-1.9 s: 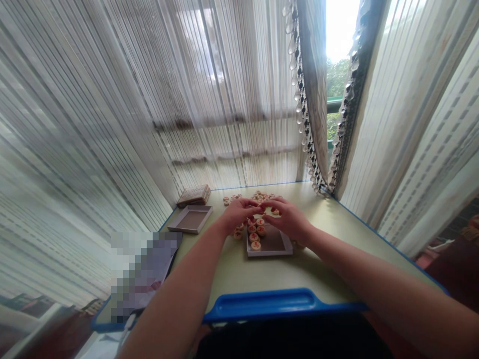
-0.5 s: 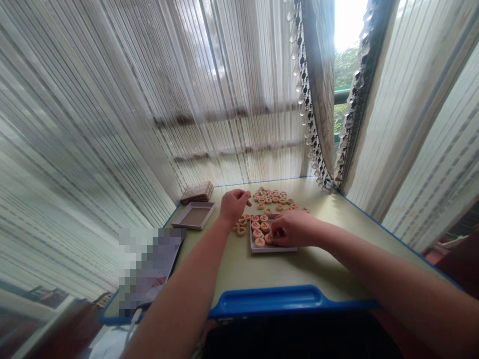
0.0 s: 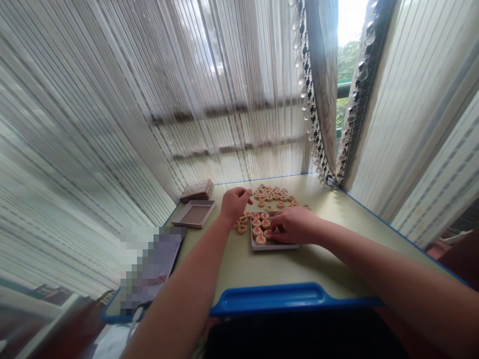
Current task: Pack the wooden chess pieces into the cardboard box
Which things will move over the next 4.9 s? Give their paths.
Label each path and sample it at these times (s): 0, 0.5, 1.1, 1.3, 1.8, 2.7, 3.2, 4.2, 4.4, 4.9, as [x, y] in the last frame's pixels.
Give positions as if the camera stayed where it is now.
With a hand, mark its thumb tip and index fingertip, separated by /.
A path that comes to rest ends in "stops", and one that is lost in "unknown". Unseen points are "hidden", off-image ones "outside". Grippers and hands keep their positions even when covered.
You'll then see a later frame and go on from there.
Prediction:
round wooden chess piece: hidden hidden hidden hidden hidden hidden [291, 203] [265, 223] [269, 226] [269, 230]
left hand: [252, 190]/[252, 199] [252, 191]/[252, 198] [253, 193]/[253, 199] [253, 193]/[254, 201] [252, 197]/[252, 205] [254, 197]/[253, 205] [257, 199]/[256, 207] [246, 199]/[247, 204] [251, 202]/[250, 207] [246, 202]/[244, 208]
right hand: [273, 236]/[278, 234] [272, 236]/[275, 235] [272, 236]/[274, 234] [272, 237]/[273, 235] [263, 227]/[258, 222] [279, 205]/[273, 199] [288, 201]/[285, 201] [269, 229]/[264, 223] [271, 234]/[267, 232] [273, 236]/[272, 237]

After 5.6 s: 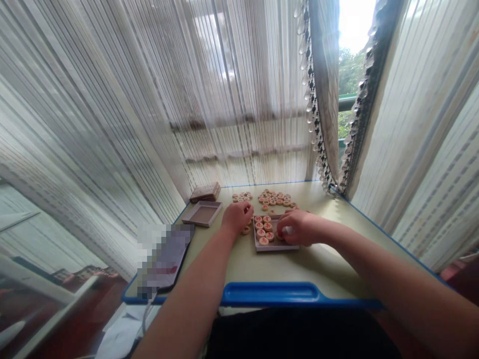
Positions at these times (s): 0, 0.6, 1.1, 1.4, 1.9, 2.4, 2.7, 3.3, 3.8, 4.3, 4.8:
round wooden chess piece: hidden hidden hidden hidden hidden hidden hidden [295, 211] [292, 212] [283, 219] [281, 226]
left hand: [252, 207]/[250, 213] [253, 207]/[251, 213] [253, 207]/[251, 213] [253, 207]/[251, 212] [253, 207]/[251, 213] [253, 208]/[251, 212] [254, 207]/[251, 214] [260, 208]/[260, 207] [261, 209]/[262, 210] [262, 210]/[263, 212] [259, 202]/[260, 214]
right hand: [286, 237]/[282, 238] [283, 237]/[282, 234] [271, 236]/[269, 233] [271, 236]/[270, 236] [275, 240]/[269, 229] [274, 240]/[269, 225] [278, 237]/[269, 224] [295, 209]/[294, 209] [290, 210]/[289, 210] [284, 224]/[280, 221] [280, 226]/[279, 225]

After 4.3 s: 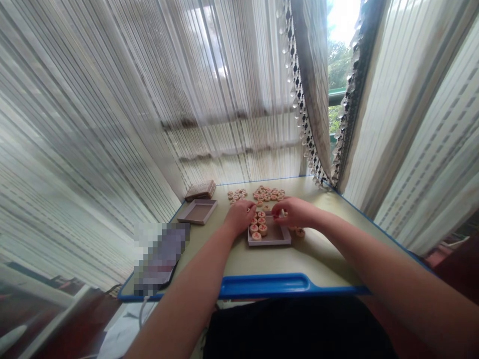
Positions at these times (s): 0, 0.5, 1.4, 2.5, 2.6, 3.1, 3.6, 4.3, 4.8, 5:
round wooden chess piece: [275, 215] [273, 221] [275, 226] [274, 231] [274, 231] [269, 230] [266, 231] stops
left hand: [255, 207]/[256, 209] [252, 200]/[253, 211] [250, 202]/[250, 212] stops
right hand: [277, 220]/[273, 217] [273, 222]/[272, 221] [278, 227]/[274, 225] [281, 231]/[275, 230] [281, 231]/[275, 231] [276, 231]/[272, 230] [272, 232]/[270, 228] [271, 233]/[272, 228] [290, 197]/[284, 196] [291, 205]/[286, 204]

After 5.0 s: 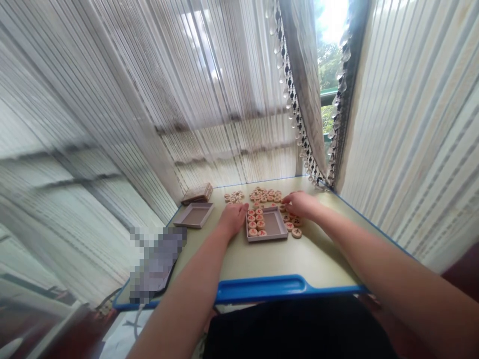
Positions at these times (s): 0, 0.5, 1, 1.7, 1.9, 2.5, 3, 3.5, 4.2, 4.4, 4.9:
round wooden chess piece: hidden [281, 205] [280, 205] [265, 199] [264, 200] [263, 205] [266, 207] [266, 224] [265, 228] [266, 229] [261, 236]
left hand: [247, 204]/[245, 217] [253, 202]/[254, 205] [256, 205]/[258, 207] [262, 208]/[263, 200] [266, 211]/[267, 203] [263, 209]/[262, 201] [264, 209]/[264, 206] [251, 205]/[254, 198] [248, 200]/[250, 205] stops
right hand: [288, 206]/[283, 205] [282, 204]/[276, 206] [278, 205]/[281, 205] [266, 202]/[265, 197] [266, 203]/[264, 199] [262, 210]/[260, 204] [264, 211]/[260, 208] [269, 227]/[265, 220] [268, 238]/[264, 231] [268, 238]/[266, 234] [273, 229]/[268, 230]

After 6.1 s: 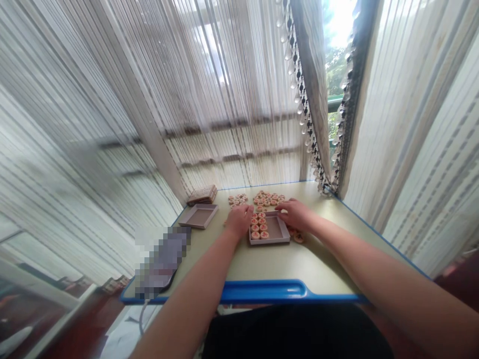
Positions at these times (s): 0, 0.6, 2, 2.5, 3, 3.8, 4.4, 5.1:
shallow cardboard box: [269, 228] [270, 233] [270, 236] [270, 236] [270, 236] [269, 237] [266, 241] [267, 241]
round wooden chess piece: hidden hidden hidden hidden hidden [238, 203] [242, 203] [258, 207]
left hand: [252, 206]/[253, 215] [252, 205]/[252, 217] [230, 202]/[234, 202] [237, 207]/[240, 206] [242, 214]/[239, 213] [240, 202]/[240, 203] [243, 202]/[245, 202] [256, 207]/[258, 206]
right hand: [279, 213]/[275, 211] [282, 218]/[275, 216] [278, 206]/[274, 206] [279, 208]/[274, 207] [278, 209]/[274, 207] [275, 218]/[274, 222] [270, 220]/[268, 222] [266, 217]/[260, 208]

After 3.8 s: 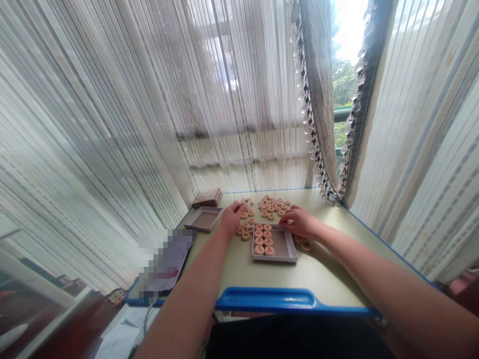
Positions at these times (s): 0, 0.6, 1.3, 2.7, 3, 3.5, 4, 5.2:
round wooden chess piece: [244, 207] [247, 208] [264, 212] [278, 235] [276, 235] [277, 234] [278, 231] [275, 229]
left hand: [246, 207]/[246, 207] [250, 207]/[250, 207] [262, 212]/[264, 211] [247, 219]/[253, 221] [253, 218]/[260, 217] [255, 219]/[262, 219] [257, 220]/[262, 223] [246, 227]/[247, 228]
right hand: [280, 224]/[279, 228] [276, 226]/[273, 228] [272, 222]/[266, 213] [279, 239]/[279, 234] [278, 236]/[277, 232] [281, 234]/[275, 235] [279, 233]/[276, 233] [279, 229]/[276, 224]

